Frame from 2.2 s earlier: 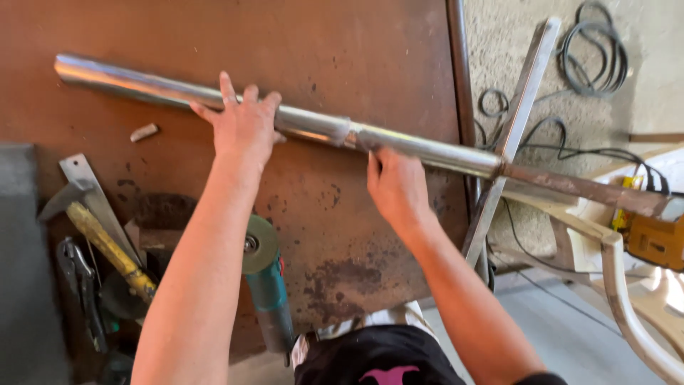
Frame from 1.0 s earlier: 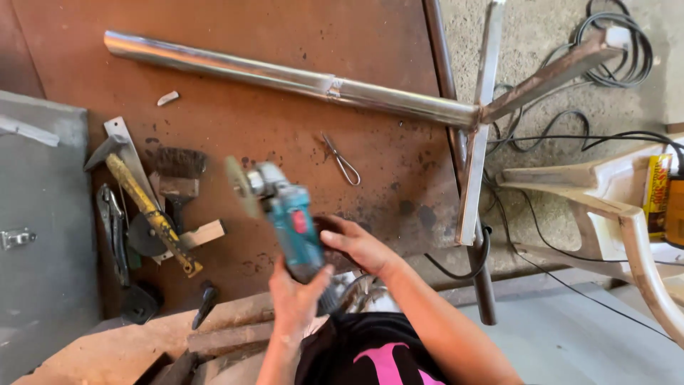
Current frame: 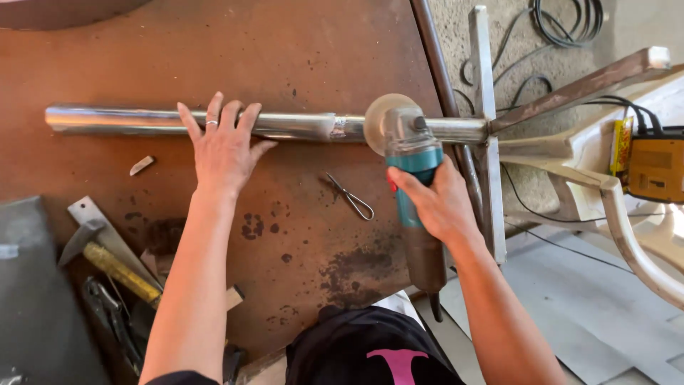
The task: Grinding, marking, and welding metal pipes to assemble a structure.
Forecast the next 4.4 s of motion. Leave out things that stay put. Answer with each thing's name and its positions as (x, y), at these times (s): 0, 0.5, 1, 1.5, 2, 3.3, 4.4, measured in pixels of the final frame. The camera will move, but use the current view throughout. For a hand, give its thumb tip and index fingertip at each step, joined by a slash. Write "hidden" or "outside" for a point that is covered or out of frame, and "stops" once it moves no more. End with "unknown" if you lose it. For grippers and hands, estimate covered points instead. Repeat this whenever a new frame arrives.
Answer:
steel pipe with cross-shaped base: (339, 127) (338, 113) stops
teal angle grinder: (415, 187) (403, 173) (401, 170) (404, 163) (406, 159) (410, 169) (409, 168)
left hand: (276, 147)/(255, 102) (273, 151)/(263, 111) (275, 154)/(267, 114) stops
right hand: (395, 171)/(411, 162) (372, 157)/(409, 153) (368, 158)/(407, 153) (368, 154)/(411, 147) (370, 150)/(411, 142) (376, 165)/(419, 157) (375, 163)/(418, 156)

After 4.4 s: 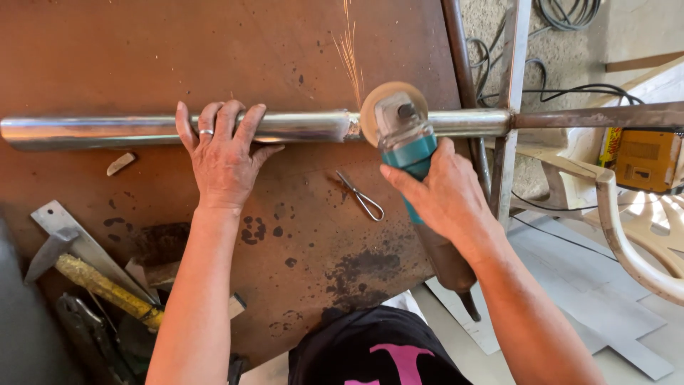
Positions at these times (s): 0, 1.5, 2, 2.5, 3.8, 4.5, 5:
steel pipe with cross-shaped base: (352, 126) (393, 142) (393, 141) (394, 147) (385, 153) (386, 151) (389, 149)
teal angle grinder: (418, 176) (459, 214) (456, 228) (458, 246) (277, 319) (288, 324) (288, 324)
small loop-handled metal snips: (360, 196) (360, 196) (360, 196) (360, 196) (360, 196) (347, 225) (430, 198)
left hand: (271, 153)/(260, 109) (333, 184)/(305, 149) (333, 180)/(305, 146) (334, 180)/(305, 148) (319, 194)/(296, 161) stops
right hand: (384, 175)/(430, 166) (435, 207)/(473, 193) (430, 226)/(468, 213) (431, 257)/(461, 221) (280, 351)/(278, 298) (341, 232)/(350, 224) (416, 198)/(414, 196)

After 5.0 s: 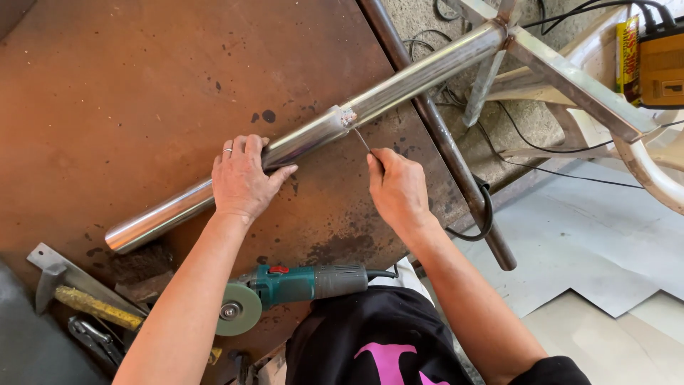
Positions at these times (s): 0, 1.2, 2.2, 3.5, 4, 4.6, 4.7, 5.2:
steel pipe with cross-shaped base: (345, 118) (341, 120) (345, 121) (345, 113) (363, 127) (366, 129) (363, 123) (373, 140)
small loop-handled metal snips: (369, 150) (358, 137) (371, 153) (350, 122) (293, 130) (272, 128) (267, 125) (284, 142)
yellow-handled hammer: (107, 311) (107, 311) (107, 311) (107, 311) (107, 311) (107, 311) (120, 307) (61, 327)
left hand: (294, 169)/(263, 145) (290, 172)/(263, 148) (293, 172)/(265, 149) (292, 173)/(265, 144) (297, 147)/(290, 116) (278, 129)/(271, 111) (275, 133)/(265, 110) (286, 146)/(283, 135)
right hand: (370, 155)/(372, 154) (360, 142)/(371, 150) (374, 161)/(376, 151) (367, 133)/(371, 131) (303, 132)/(311, 126) (122, 344)/(111, 324) (142, 336)/(138, 315) (36, 319)/(43, 295)

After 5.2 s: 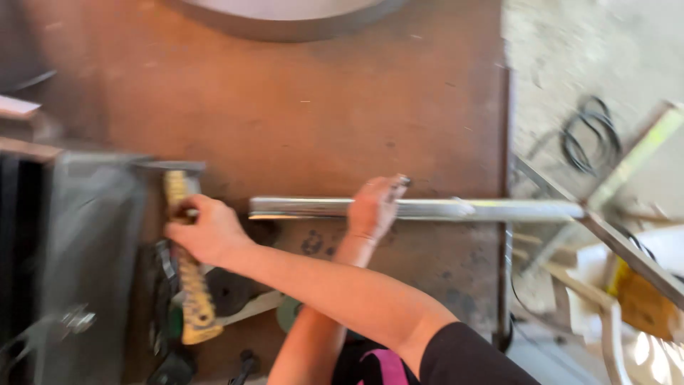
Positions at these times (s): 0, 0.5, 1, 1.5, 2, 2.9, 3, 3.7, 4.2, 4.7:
steel pipe with cross-shaped base: (464, 210) (447, 200) (448, 188) stops
small loop-handled metal snips: (400, 184) (383, 182) (441, 181) (472, 180) (471, 181) hidden hidden hidden hidden hidden
yellow-handled hammer: (186, 246) (490, 246) (474, 253) (480, 243) (473, 243) (504, 250) (501, 251) (494, 253) (498, 249) (489, 254)
left hand: (400, 187)/(401, 178) (378, 185)/(375, 180) (424, 180)/(424, 175) (456, 188)/(458, 181) (454, 189)/(458, 183) (438, 193)/(460, 183) stops
right hand: (170, 231)/(174, 215) (475, 243)/(475, 250) (471, 247)/(473, 262) (477, 242)/(476, 257) (472, 238)/(472, 255) (508, 265)/(527, 244) (506, 266)/(525, 243) (502, 266)/(520, 247) stops

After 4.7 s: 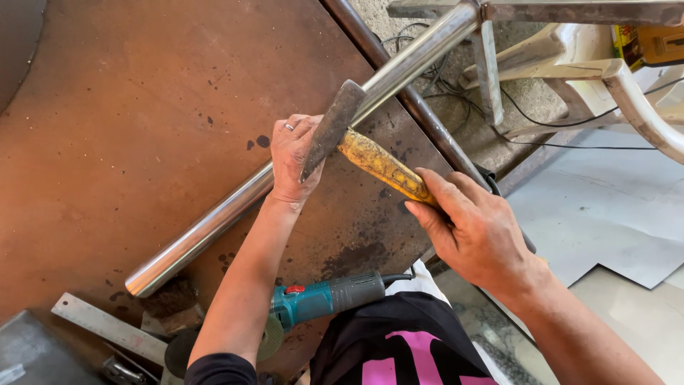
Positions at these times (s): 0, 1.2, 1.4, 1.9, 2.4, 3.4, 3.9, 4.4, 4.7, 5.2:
steel pipe with cross-shaped base: (330, 125) (283, 130) (321, 122) (340, 124) (363, 116) (413, 141) stops
yellow-handled hammer: (408, 183) (354, 214) stops
black welding electrode holder: (485, 176) (485, 176) (494, 162) (533, 191) (529, 195) (494, 201) (479, 194) (478, 190) stops
left hand: (328, 138)/(336, 121) (214, 159)/(204, 183) (285, 169)/(254, 158) (315, 176)/(279, 169) (335, 178)/(303, 171) (382, 191)/(360, 171) (386, 191)/(365, 165) stops
right hand: (411, 205)/(419, 169) (451, 144)/(465, 145) (465, 172)/(469, 173) (496, 241)/(502, 233) (471, 246)/(474, 233) (443, 234)/(440, 233) (442, 225)/(436, 232) (443, 220)/(436, 224) stops

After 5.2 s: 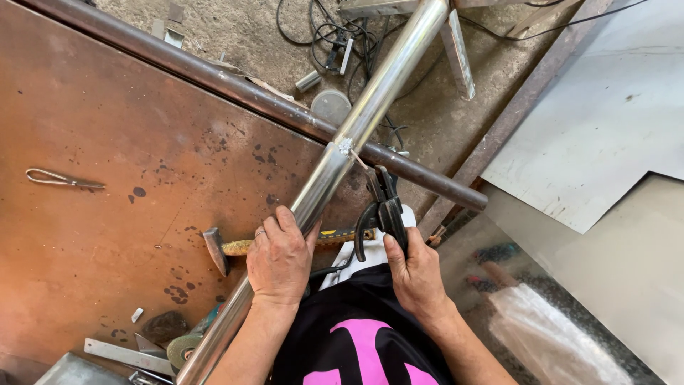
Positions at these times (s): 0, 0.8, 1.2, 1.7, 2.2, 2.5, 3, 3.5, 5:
black welding electrode holder: (389, 210) (390, 209) (388, 209) (386, 207) (412, 223) (410, 215) stops
left hand: (318, 223)/(280, 211) (318, 223)/(280, 211) (317, 222)/(279, 210) (317, 221)/(280, 211) (320, 221)/(286, 224) stops
right hand: (387, 237)/(393, 238) (387, 238)/(394, 242) (387, 239)/(394, 241) (386, 237)/(392, 233) (413, 249)/(417, 263) (412, 238)/(411, 255) (417, 236)/(410, 253) (414, 236)/(410, 256) (411, 236)/(405, 251)

